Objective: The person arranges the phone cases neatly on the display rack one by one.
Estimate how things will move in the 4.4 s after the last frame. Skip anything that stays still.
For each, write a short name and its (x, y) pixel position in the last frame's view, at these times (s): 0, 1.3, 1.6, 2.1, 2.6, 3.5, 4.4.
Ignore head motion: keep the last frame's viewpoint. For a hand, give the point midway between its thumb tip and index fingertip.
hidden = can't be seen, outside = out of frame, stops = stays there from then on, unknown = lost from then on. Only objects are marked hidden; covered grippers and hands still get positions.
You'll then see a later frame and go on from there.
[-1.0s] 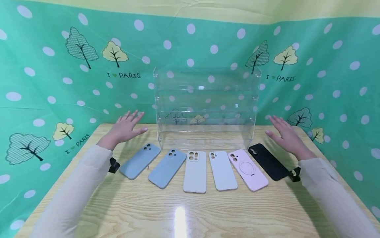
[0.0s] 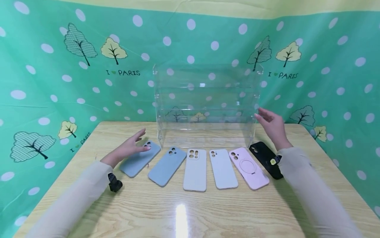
light blue phone case: (140, 159) (140, 160) (140, 160) (136, 156) (137, 122) (184, 72) (211, 37)
left hand: (144, 138) (146, 146) (145, 143) (141, 135) (134, 98) (176, 45) (192, 18)

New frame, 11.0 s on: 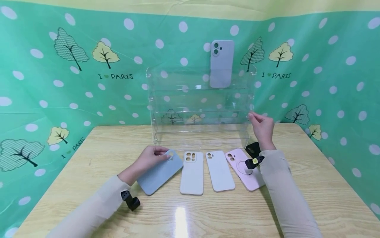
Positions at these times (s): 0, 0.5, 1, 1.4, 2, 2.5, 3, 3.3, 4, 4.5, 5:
light blue phone case: (160, 173) (162, 153) (167, 107) (168, 69) (167, 42) (171, 50) (179, 61) (180, 64) stops
left hand: (166, 154) (163, 136) (160, 87) (157, 45) (150, 18) (157, 27) (168, 39) (169, 44) (157, 47) (164, 85) (184, 144)
right hand: (249, 112) (249, 113) (249, 114) (249, 114) (249, 114) (249, 114) (249, 114) (249, 114) (249, 114) (249, 118) (247, 125)

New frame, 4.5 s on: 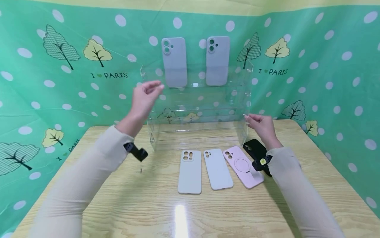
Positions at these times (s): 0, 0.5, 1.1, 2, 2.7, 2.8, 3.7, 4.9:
cream phone case with large camera cutout: (190, 172) (190, 172) (190, 172) (190, 173) (190, 177) (189, 176) (180, 119) (171, 77)
left hand: (159, 83) (181, 144) (185, 157) (191, 157) (184, 154) (183, 153) (166, 96) (153, 52)
right hand: (246, 115) (245, 123) (245, 125) stops

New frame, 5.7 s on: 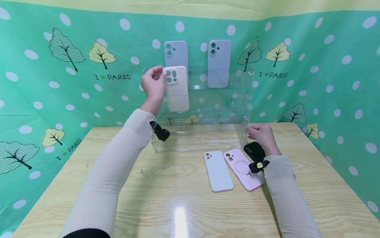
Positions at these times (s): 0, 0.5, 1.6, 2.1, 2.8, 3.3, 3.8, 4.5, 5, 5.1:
black phone case: (256, 153) (256, 153) (256, 153) (256, 153) (256, 153) (257, 159) (259, 158) (266, 155) (264, 119) (263, 110)
left hand: (161, 67) (161, 67) (143, 108) (145, 130) (149, 134) stops
right hand: (245, 128) (246, 128) (251, 132) (258, 141) (254, 146) (252, 149) (256, 141) (266, 132) (272, 94) (273, 84)

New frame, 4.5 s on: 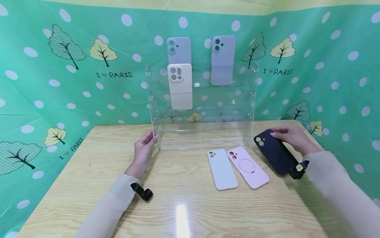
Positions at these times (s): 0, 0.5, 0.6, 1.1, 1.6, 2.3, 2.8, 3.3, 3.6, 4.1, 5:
black phone case: (276, 153) (276, 115) (275, 106) (255, 70) (235, 64) (226, 78) (225, 86) stops
right hand: (270, 131) (278, 91) (280, 81) (270, 44) (250, 40) (237, 57) (237, 66) (236, 70) (239, 73) (237, 111) (237, 151)

